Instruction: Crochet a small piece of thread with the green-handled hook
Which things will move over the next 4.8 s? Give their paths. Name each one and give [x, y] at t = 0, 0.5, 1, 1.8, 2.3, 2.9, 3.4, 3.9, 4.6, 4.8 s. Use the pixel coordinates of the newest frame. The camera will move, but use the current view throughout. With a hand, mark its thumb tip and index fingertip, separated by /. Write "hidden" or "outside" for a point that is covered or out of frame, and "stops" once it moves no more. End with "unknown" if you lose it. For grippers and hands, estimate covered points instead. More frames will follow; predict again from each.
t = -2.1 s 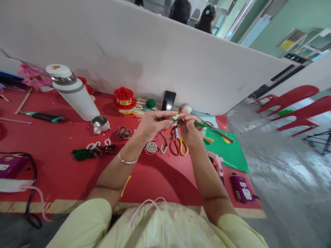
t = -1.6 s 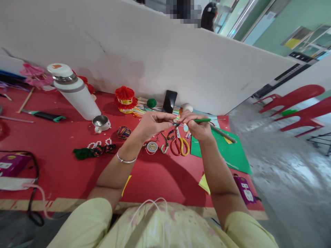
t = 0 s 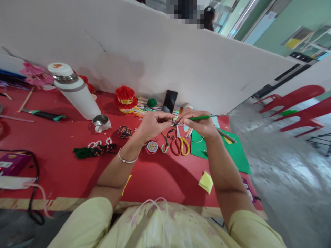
green-handled crochet hook: [198, 118] [197, 126] [194, 131] [185, 136] [188, 135] [200, 126] [195, 126] [200, 125] [194, 125] [190, 131]
left hand: [173, 123]/[178, 118] [172, 122]/[175, 115] [175, 120]/[176, 113] [177, 118]/[174, 112] [172, 117]/[172, 112] [173, 127]/[174, 122] [175, 120]/[177, 115] [181, 127]/[180, 115] [180, 120]/[176, 108] [178, 120]/[175, 108]
right hand: [182, 122]/[180, 123] [179, 125]/[176, 123] [178, 126]/[176, 123] [172, 126]/[172, 122] [170, 128]/[171, 122] [184, 129]/[179, 129] [183, 124]/[178, 123] [192, 121]/[185, 121] [185, 121]/[179, 121] [176, 123]/[175, 119]

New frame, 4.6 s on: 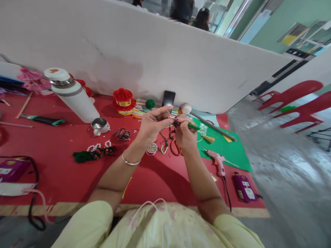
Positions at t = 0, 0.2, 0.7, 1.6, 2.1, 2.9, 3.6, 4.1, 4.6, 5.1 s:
green-handled crochet hook: [191, 125] [188, 131] [191, 126] [199, 124] [182, 132] [196, 127] [192, 129] [193, 128] [194, 128] [202, 129]
left hand: [177, 120]/[173, 108] [176, 120]/[172, 108] [172, 119]/[172, 111] [171, 125]/[174, 119] [174, 120]/[172, 108] [169, 126]/[175, 118] [174, 121]/[175, 114] [176, 120]/[171, 112] [172, 122]/[172, 114] [173, 131]/[176, 123]
right hand: [182, 122]/[177, 122] [174, 124]/[172, 120] [179, 123]/[175, 120] [187, 123]/[181, 125] [171, 123]/[172, 119] [183, 127]/[177, 126] [183, 125]/[175, 125] [183, 125]/[177, 124] [180, 129]/[176, 126] [186, 136]/[180, 131]

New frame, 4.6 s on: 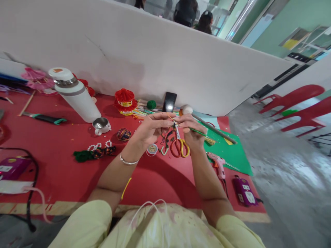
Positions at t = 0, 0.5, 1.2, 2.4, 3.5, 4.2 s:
green-handled crochet hook: [195, 130] [203, 131] [204, 134] [205, 131] [202, 132] [198, 131]
left hand: [174, 124]/[174, 116] [174, 132]/[177, 125] [177, 127]/[178, 123] [177, 133]/[179, 127] [174, 122]/[174, 118] [172, 119]/[172, 115]
right hand: [182, 131]/[177, 128] [187, 137]/[181, 133] [187, 136]/[183, 132] [188, 135]/[184, 134] [185, 129]/[182, 127] [183, 126]/[179, 124]

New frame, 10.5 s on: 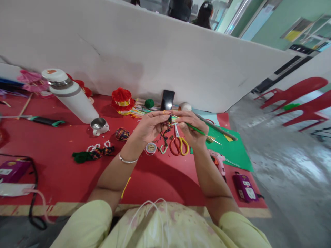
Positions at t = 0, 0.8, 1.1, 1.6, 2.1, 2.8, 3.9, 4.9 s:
green-handled crochet hook: [195, 129] [196, 132] [194, 133] [195, 130] [195, 130] [192, 131] [190, 136] [188, 135]
left hand: [170, 116]/[170, 114] [174, 120]/[172, 119] [176, 119]/[175, 117] [173, 119]/[174, 117] [173, 117]/[175, 116] stops

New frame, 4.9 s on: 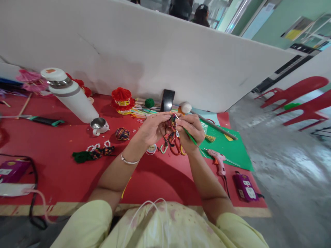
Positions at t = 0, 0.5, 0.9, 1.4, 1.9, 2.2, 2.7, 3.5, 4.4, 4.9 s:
green-handled crochet hook: [189, 135] [190, 132] [193, 127] [194, 126] [192, 126] [191, 126] [186, 123] [190, 128] [185, 121] [184, 121]
left hand: [173, 115]/[178, 116] [178, 120]/[175, 117] [175, 121]/[175, 115] [176, 121]/[175, 114] [175, 118]/[174, 111] stops
right hand: [176, 128]/[176, 122] [178, 125]/[175, 119] [182, 120]/[176, 121] [187, 121]/[180, 121] [185, 118]/[179, 120] [185, 115]/[179, 119] [188, 115]/[180, 118] [188, 122]/[179, 120] [182, 115]/[176, 116] [181, 117]/[180, 118]

